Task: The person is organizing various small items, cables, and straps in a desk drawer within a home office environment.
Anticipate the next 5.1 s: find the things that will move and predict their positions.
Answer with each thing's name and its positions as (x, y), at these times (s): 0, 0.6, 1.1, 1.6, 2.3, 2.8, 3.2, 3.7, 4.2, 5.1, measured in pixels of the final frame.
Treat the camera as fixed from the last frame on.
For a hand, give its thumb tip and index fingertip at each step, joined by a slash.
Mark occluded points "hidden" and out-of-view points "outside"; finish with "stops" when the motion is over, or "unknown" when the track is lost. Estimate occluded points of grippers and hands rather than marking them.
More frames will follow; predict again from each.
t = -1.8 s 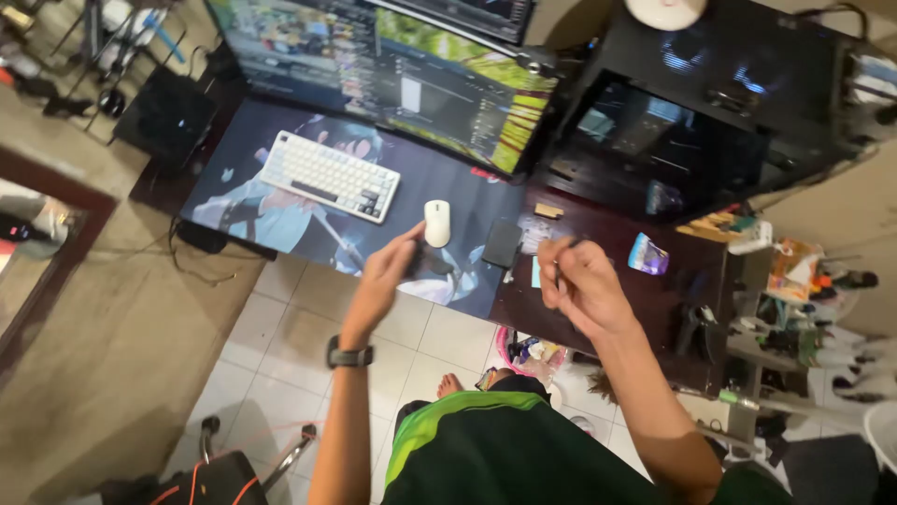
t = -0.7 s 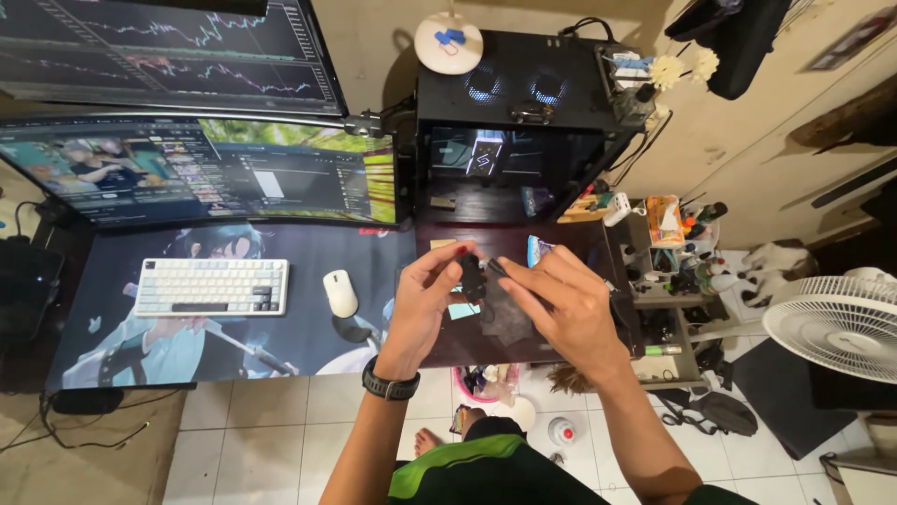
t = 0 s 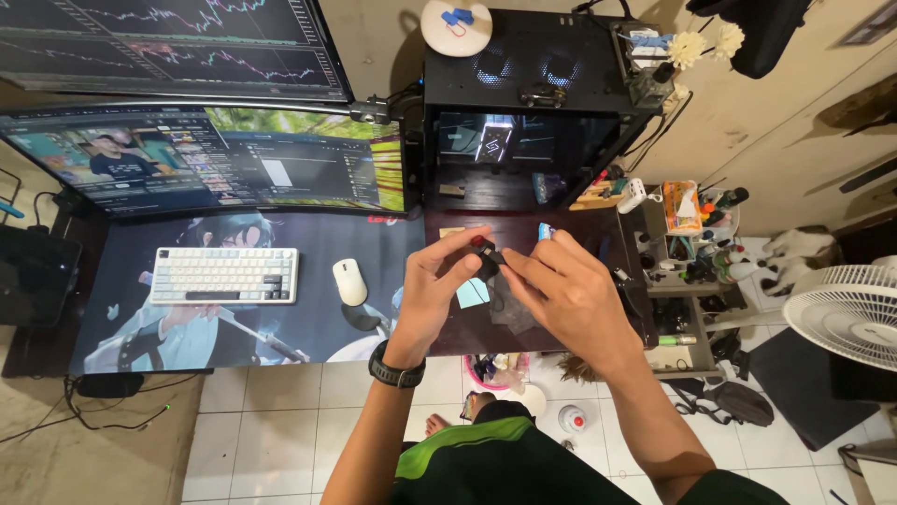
small red and black bike light: (485, 257) (473, 257) (482, 253) (480, 247) (474, 244) (420, 204) (352, 187) (372, 149) (491, 38) (502, 39)
short black USB cable: (510, 267) (511, 254) (507, 255) (501, 260) (497, 265) (482, 222) (451, 227) (500, 167) outside outside
left hand: (479, 259)/(485, 231) (454, 244)/(477, 222) (472, 252)/(479, 219) (476, 257)/(476, 220) (476, 259)/(472, 218) (414, 213)/(405, 183) (346, 191)/(327, 160) (366, 148)/(349, 118) (497, 46)/(493, 18) (502, 51)/(504, 27)
right hand: (508, 273)/(509, 252) (519, 263)/(524, 254) (515, 255)/(514, 255) (500, 256)/(506, 257) (490, 258)/(499, 261) (493, 281)/(490, 275) (530, 323)/(531, 321) (580, 244)/(580, 242) outside outside

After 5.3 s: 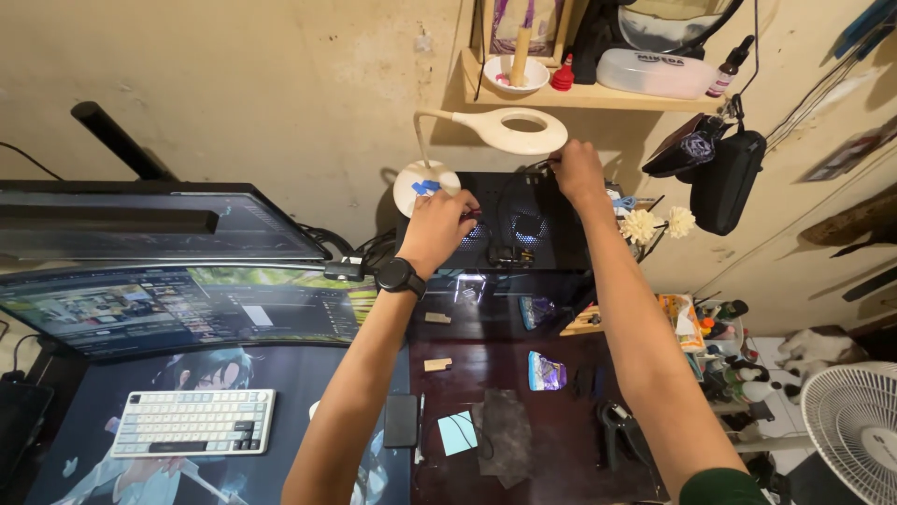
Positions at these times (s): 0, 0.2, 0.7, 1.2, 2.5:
small red and black bike light: (472, 215) (469, 212) (465, 204) (466, 214) (462, 241)
left hand: (473, 222)/(472, 209) (472, 220)/(471, 205) (469, 211)/(465, 199) (468, 215)/(463, 210) (462, 232)/(454, 230)
right hand: (555, 163)/(553, 156) (552, 160)/(557, 155) (545, 157)/(556, 156) (544, 160)/(556, 158) (539, 175)/(549, 171)

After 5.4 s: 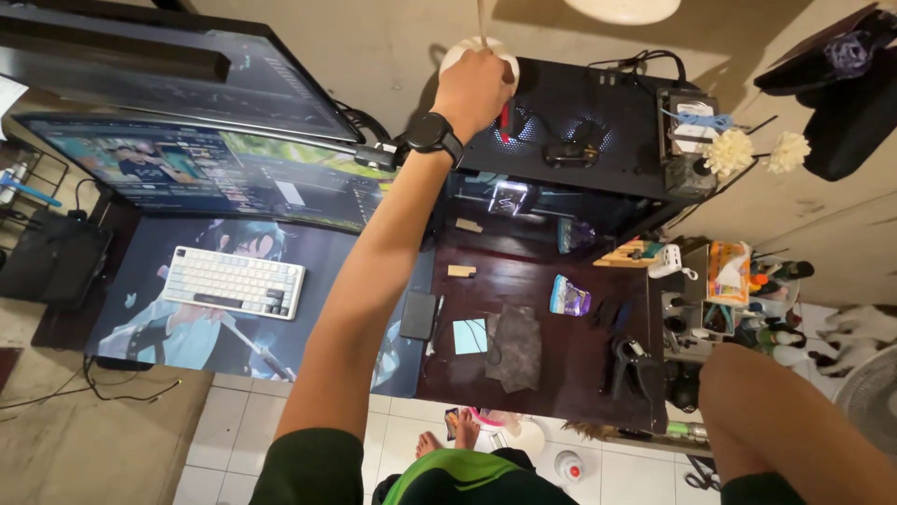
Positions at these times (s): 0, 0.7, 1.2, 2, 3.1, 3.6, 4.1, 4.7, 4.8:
small red and black bike light: (506, 119) (494, 104) (485, 104) (506, 105) (505, 90) (500, 88) (500, 81) (488, 96) (489, 96)
short black USB cable: (596, 67) (596, 67) (596, 67) (596, 67) (561, 76) (554, 78) (548, 79) (531, 83) (529, 84)
left hand: (507, 88)/(501, 82) (508, 120)/(476, 104) (485, 123)/(472, 102) (492, 121)/(490, 93) (501, 108)/(487, 92) (495, 103)/(482, 88) (484, 96)/(478, 92) (500, 110)/(487, 86) (498, 111)/(488, 88)
right hand: (817, 340)/(817, 337) (582, 103)/(586, 97) (530, 92)/(531, 89) (514, 118)/(524, 92) (521, 81)/(530, 75) (518, 78)/(530, 77) (522, 97)/(521, 76) (509, 98)/(508, 84) (509, 99)/(513, 86)

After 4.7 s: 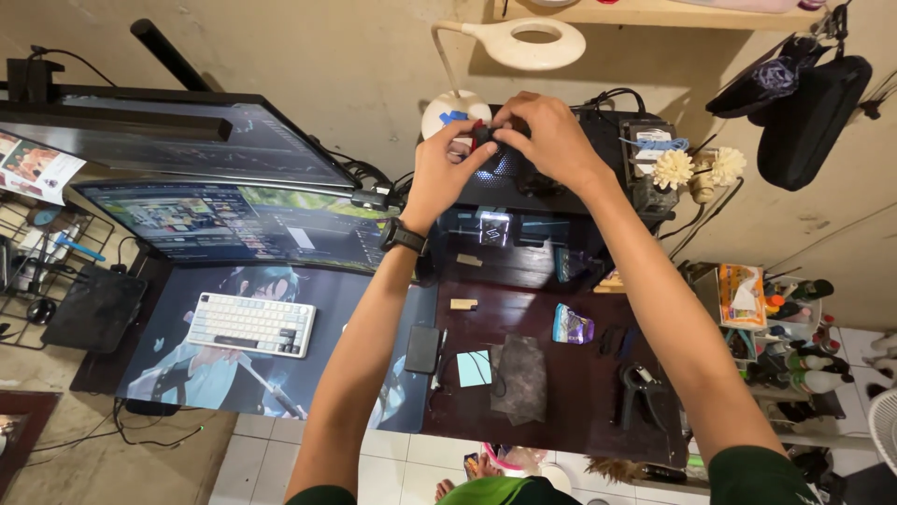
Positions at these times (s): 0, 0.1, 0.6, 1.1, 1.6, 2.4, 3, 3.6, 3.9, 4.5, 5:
small red and black bike light: (481, 135) (481, 134) (483, 136) (485, 139) (486, 139) (461, 139) (423, 143) (436, 173) (447, 149) (443, 158) (441, 165)
short black USB cable: (505, 128) (503, 129) (503, 133) (503, 137) (503, 138) (522, 119) (482, 146) (503, 128) (489, 142) (534, 102) (562, 85)
black rectangular gadget with gold markings: (538, 185) (538, 185) (538, 185) (538, 185) (538, 185) (538, 185) (538, 185) (538, 185) (538, 185) (538, 185) (556, 172)
left hand: (492, 147)/(481, 124) (491, 148)/(481, 127) (487, 151)/(485, 125) (492, 152)/(489, 128) (494, 151)/(490, 131) (464, 150)/(469, 134) (436, 154)/(432, 138) (455, 178)/(450, 154) (456, 161)/(450, 142) (463, 172)/(461, 151) (544, 181)/(539, 163)
right hand: (500, 136)/(499, 122) (500, 136)/(503, 125) (499, 142)/(506, 132) (503, 144)/(507, 132) (504, 141)/(511, 132) (530, 123)/(539, 110) (508, 123)/(498, 120) (559, 115)/(558, 108) (503, 156)/(498, 138) (550, 99)/(548, 93) (564, 86)/(564, 84)

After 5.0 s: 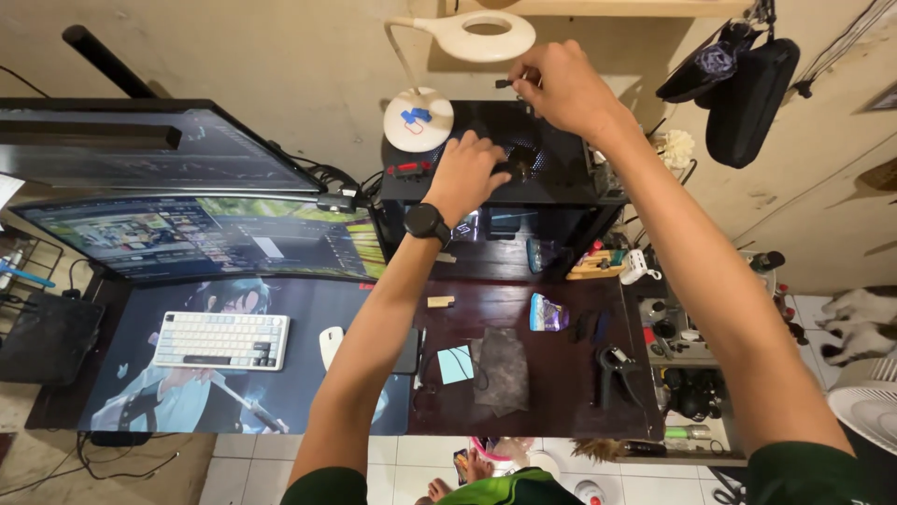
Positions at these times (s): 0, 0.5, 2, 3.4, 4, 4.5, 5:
small red and black bike light: (409, 170) (409, 170) hidden hidden hidden (414, 179) (396, 201)
short black USB cable: (514, 83) (521, 90) (518, 97) (542, 86) (534, 91) (571, 173) (483, 318)
black rectangular gadget with gold markings: (513, 167) (471, 132) (433, 163) (446, 183) stops
left hand: (508, 178)/(501, 161) (456, 130)/(484, 129) (440, 177)/(435, 154) (444, 176)/(434, 162) (421, 167)/(427, 156) (418, 180)/(421, 163) (418, 378)/(472, 372)
right hand: (519, 84)/(519, 82) (525, 95)/(528, 95) (541, 86)/(535, 86) (562, 93)/(574, 86) (560, 91)/(569, 86) (607, 156)/(631, 157) (511, 309)/(524, 308)

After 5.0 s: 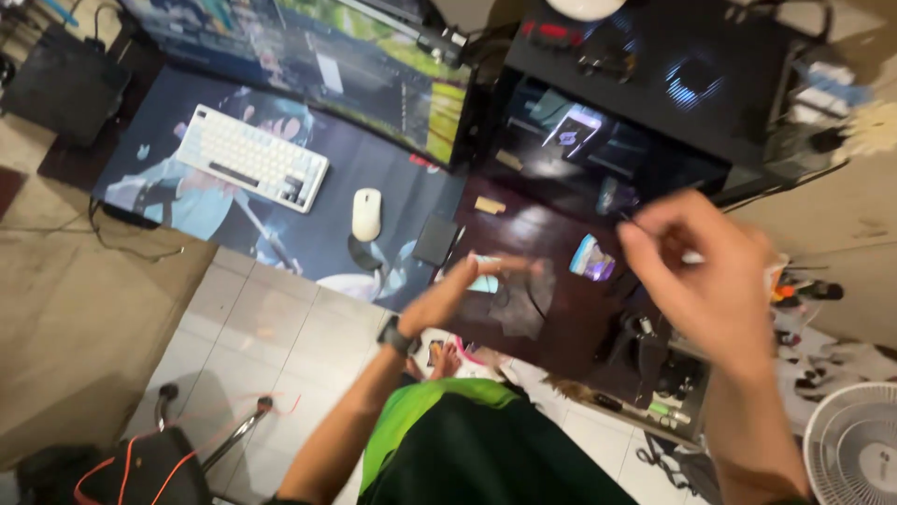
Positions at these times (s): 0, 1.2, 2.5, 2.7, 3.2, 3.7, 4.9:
short black USB cable: (642, 231) (306, 379) (466, 299) (468, 289) (493, 301) (493, 301) hidden
left hand: (480, 255)/(531, 267) (308, 351)/(318, 337) (363, 359)/(365, 364) (384, 365)/(384, 365) (399, 355)/(400, 355) (433, 379)/(434, 381) outside
right hand: (633, 224)/(650, 228) (358, 351)/(367, 347) (474, 299)/(472, 294) (485, 299)/(481, 293) (508, 353)/(508, 347) (507, 455)/(507, 441) outside

